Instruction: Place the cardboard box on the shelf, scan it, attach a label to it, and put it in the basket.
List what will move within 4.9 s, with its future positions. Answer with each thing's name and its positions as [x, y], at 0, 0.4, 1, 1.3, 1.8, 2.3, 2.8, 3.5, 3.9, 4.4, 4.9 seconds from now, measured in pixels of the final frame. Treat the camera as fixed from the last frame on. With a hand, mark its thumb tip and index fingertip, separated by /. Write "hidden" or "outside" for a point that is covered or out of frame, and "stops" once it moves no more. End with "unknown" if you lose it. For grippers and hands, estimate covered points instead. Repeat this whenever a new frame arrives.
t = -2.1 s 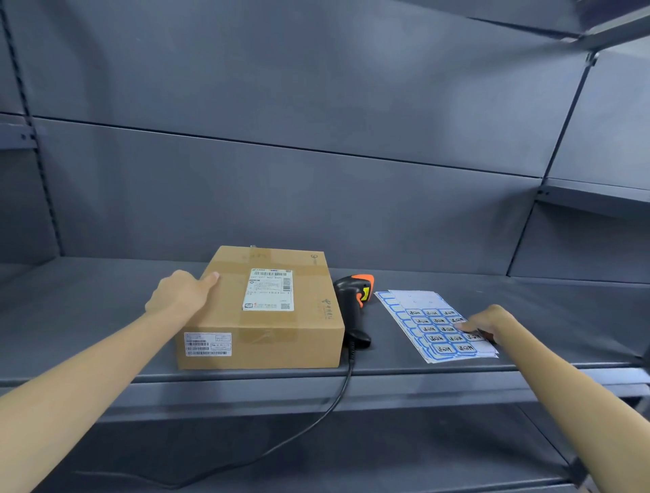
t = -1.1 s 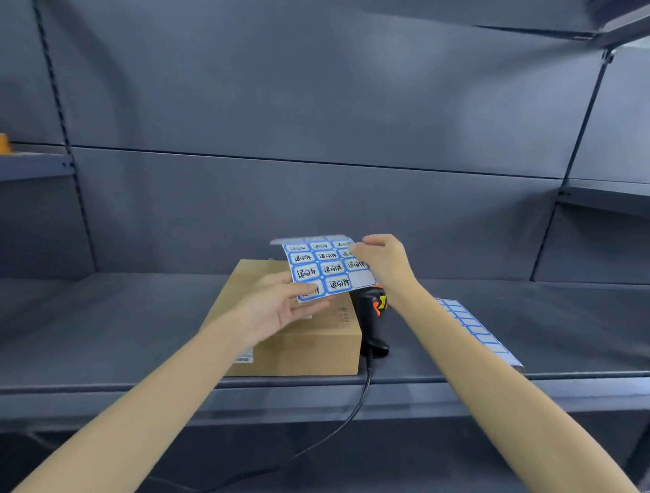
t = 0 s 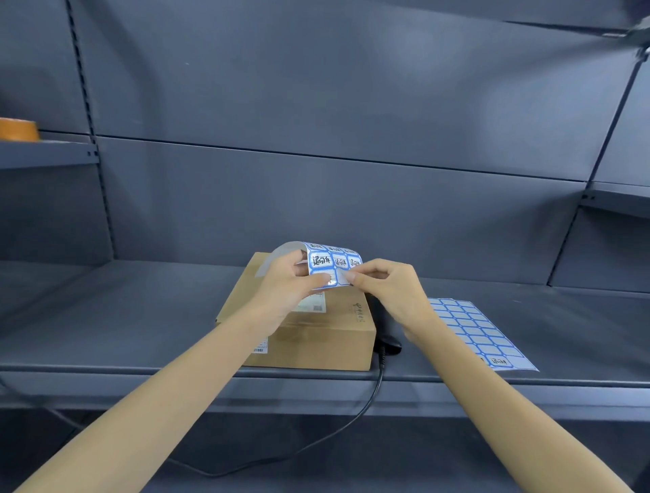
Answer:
sheet of handwritten blue labels: [321, 261] [313, 259] [315, 264] [304, 262] [297, 260] [299, 258] [295, 254] [315, 250] [322, 271] [317, 269] [320, 277]
small blue-bordered sticker: [322, 278] [318, 278] [306, 292] [301, 287] [292, 288] [294, 287] [292, 279] hidden hidden hidden [355, 254]
left hand: [330, 278]/[330, 257] [322, 279]/[313, 250] [322, 274]/[301, 260] [318, 267]/[291, 250] [307, 267]/[282, 255] [306, 265]/[284, 247] [307, 260]/[297, 243] [316, 273]/[316, 258] [311, 256]/[316, 245] [320, 249]/[311, 236] [319, 254]/[313, 248]
right hand: [345, 273]/[346, 275] [344, 274]/[345, 277] [332, 283]/[329, 283] [331, 270]/[330, 272] [338, 264]/[335, 265] [318, 284]/[318, 272] [321, 273]/[316, 271] [319, 251]/[322, 251] [323, 239]/[309, 240] [318, 228]/[317, 230] [327, 229]/[329, 229]

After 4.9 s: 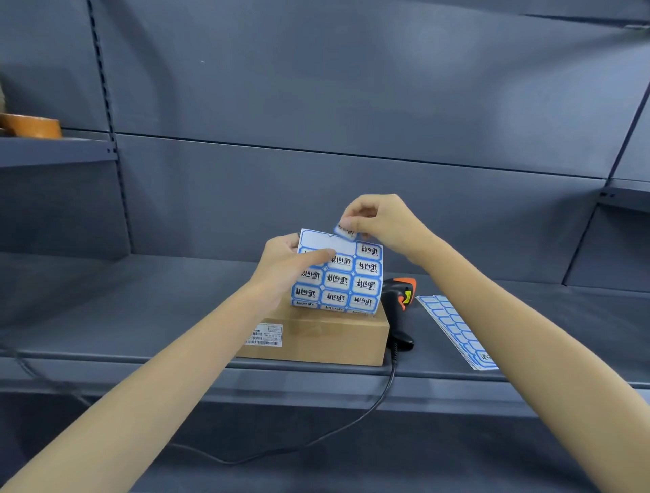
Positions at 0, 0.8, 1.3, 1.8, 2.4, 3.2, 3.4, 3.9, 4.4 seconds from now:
cardboard box: [317, 321] [317, 321] [317, 321] [317, 321] [317, 321] [321, 297] [316, 289] [376, 242] outside
sheet of handwritten blue labels: [338, 271] [247, 227] [255, 231] [319, 220] [503, 325] [482, 334] stops
small blue-bordered sticker: [345, 232] [334, 286] [332, 293] [334, 294] [334, 294] [334, 292] [334, 292] [399, 268] outside
small blue-bordered sticker: [370, 250] [265, 186] [272, 188] [329, 163] [494, 282] hidden hidden hidden hidden
left hand: [334, 250]/[328, 243] [231, 208]/[229, 205] [237, 212]/[236, 207] [282, 198]/[278, 199] [278, 273]/[245, 275] [263, 274]/[258, 283] [258, 276]/[256, 277] [314, 242]/[290, 229] [583, 319]/[555, 304]
right hand: [341, 224]/[344, 225] [335, 282]/[343, 283] [331, 289]/[347, 281] [348, 214]/[350, 217] [505, 304]/[510, 312] [439, 275]/[437, 297] [370, 260]/[362, 270] [446, 216]/[449, 222] outside

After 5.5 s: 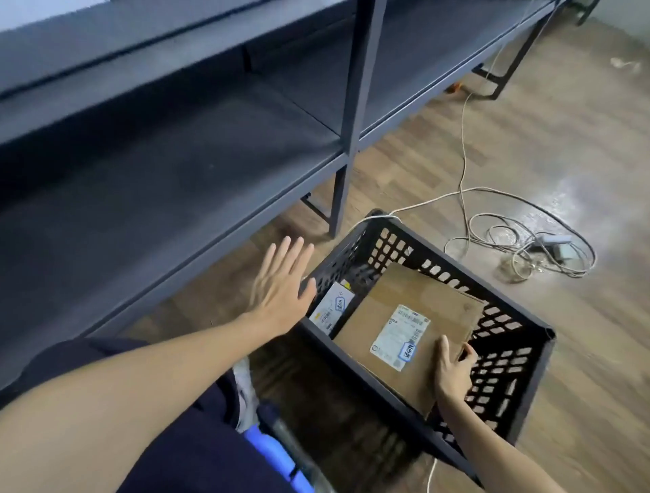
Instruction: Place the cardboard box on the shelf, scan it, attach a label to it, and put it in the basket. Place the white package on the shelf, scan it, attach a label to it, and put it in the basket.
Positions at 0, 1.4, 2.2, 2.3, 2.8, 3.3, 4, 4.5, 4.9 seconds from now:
cardboard box: [409, 333] [386, 333] hidden hidden hidden hidden hidden hidden hidden
small blue-bordered sticker: [407, 351] [390, 352] hidden hidden hidden hidden hidden hidden hidden
left hand: [313, 276]/[309, 240] [284, 257]/[277, 223] outside outside outside outside outside outside unknown
right hand: [446, 338]/[464, 346] [389, 312]/[398, 318] outside outside outside outside outside outside unknown

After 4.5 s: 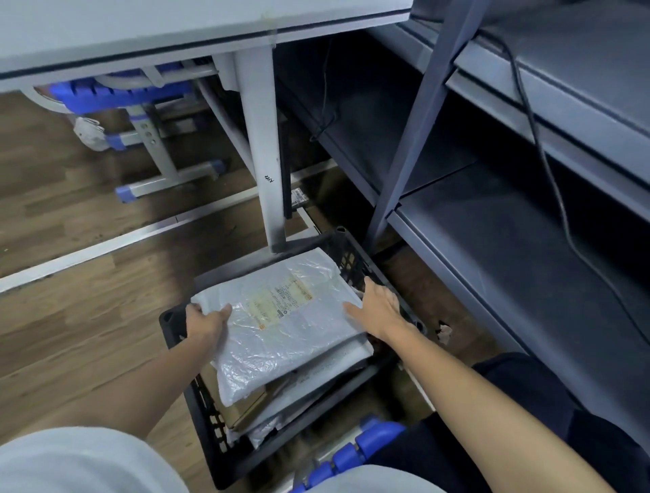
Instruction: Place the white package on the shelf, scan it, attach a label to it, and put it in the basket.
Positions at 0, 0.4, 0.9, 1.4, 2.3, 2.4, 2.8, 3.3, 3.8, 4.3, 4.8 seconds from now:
white padded package: [279, 317] [273, 291] [353, 185] hidden hidden hidden hidden hidden hidden hidden hidden
left hand: [228, 306]/[204, 307] [202, 265]/[176, 257] [231, 107]/[210, 104] outside unknown
right hand: [345, 300]/[369, 274] [365, 241]/[380, 226] [627, 17]/[634, 33] unknown

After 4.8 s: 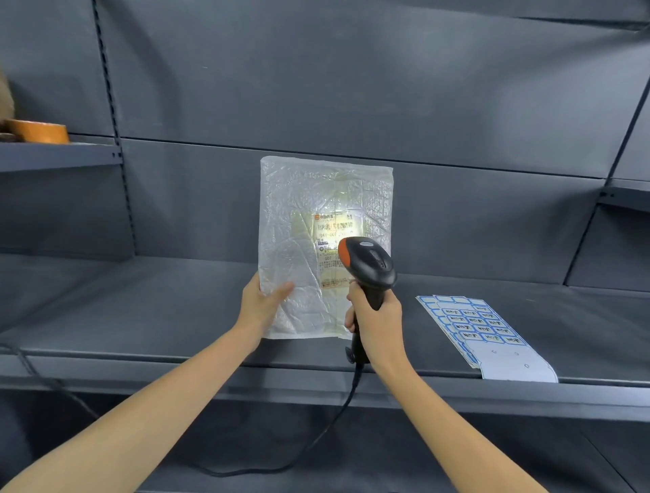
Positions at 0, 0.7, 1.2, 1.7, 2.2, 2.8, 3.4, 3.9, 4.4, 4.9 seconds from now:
sheet of handwritten blue labels: [493, 336] [493, 336] [493, 336] [494, 337] [506, 330] [497, 287] [399, 292] [335, 266] [331, 269] [346, 273]
small blue-bordered sticker: hidden hidden hidden hidden hidden [440, 246] [350, 324] [337, 298] [339, 298] [345, 301]
white padded package: [325, 247] [300, 304] [306, 318] [308, 325] stops
black and orange barcode scanner: [367, 285] [409, 291] [405, 300] stops
left hand: [292, 279]/[283, 266] [267, 296]/[264, 299] [267, 316]/[239, 299] [287, 294]/[283, 272] [297, 298]/[295, 277] [319, 276]/[309, 257] [363, 282]/[369, 293] [323, 265]/[332, 264] [334, 275]/[335, 266] [339, 278]/[335, 266]
right hand: [350, 286]/[352, 296] [386, 296]/[397, 298] [379, 305]/[395, 314] [508, 347]/[536, 338] [525, 347]/[551, 347] [522, 272]/[513, 269] [377, 221]/[363, 205] [355, 291]/[358, 289] [340, 290]/[346, 279] [353, 295]/[357, 294]

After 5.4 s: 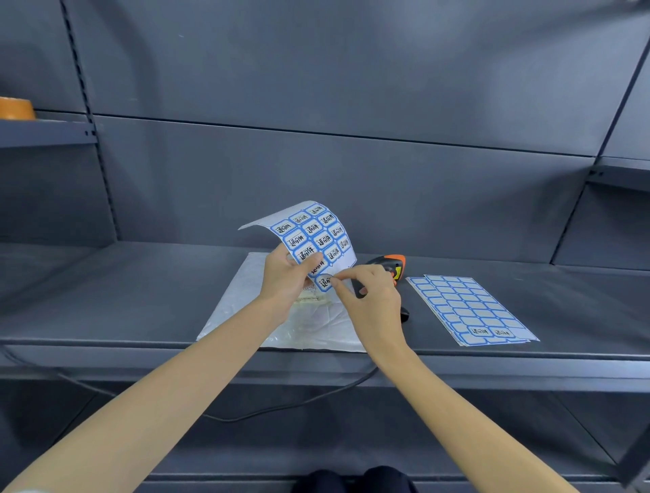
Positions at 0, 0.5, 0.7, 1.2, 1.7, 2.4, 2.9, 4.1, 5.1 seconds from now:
sheet of handwritten blue labels: [310, 237] [263, 228] [240, 224] [237, 226] [258, 226] [472, 271] [465, 308] hidden [470, 316]
small blue-bordered sticker: [325, 282] [336, 272] [325, 287] [320, 299] [319, 299] [319, 299] [324, 301] [537, 307] outside
white padded package: [300, 313] [300, 313] [300, 313] [300, 313] [300, 313] [300, 313] [295, 306] [508, 298] outside
left hand: [318, 257]/[315, 244] [272, 251]/[270, 234] [251, 248]/[250, 231] [246, 249]/[244, 233] [264, 246]/[262, 227] [279, 271]/[249, 259] [264, 298]/[234, 288] [424, 263]/[418, 255] outside
right hand: [333, 281]/[332, 278] [341, 267]/[343, 273] [329, 282]/[330, 286] [325, 294]/[330, 284] [344, 255]/[330, 274] [486, 267]/[486, 270] [476, 300]/[502, 292] [644, 309]/outside outside

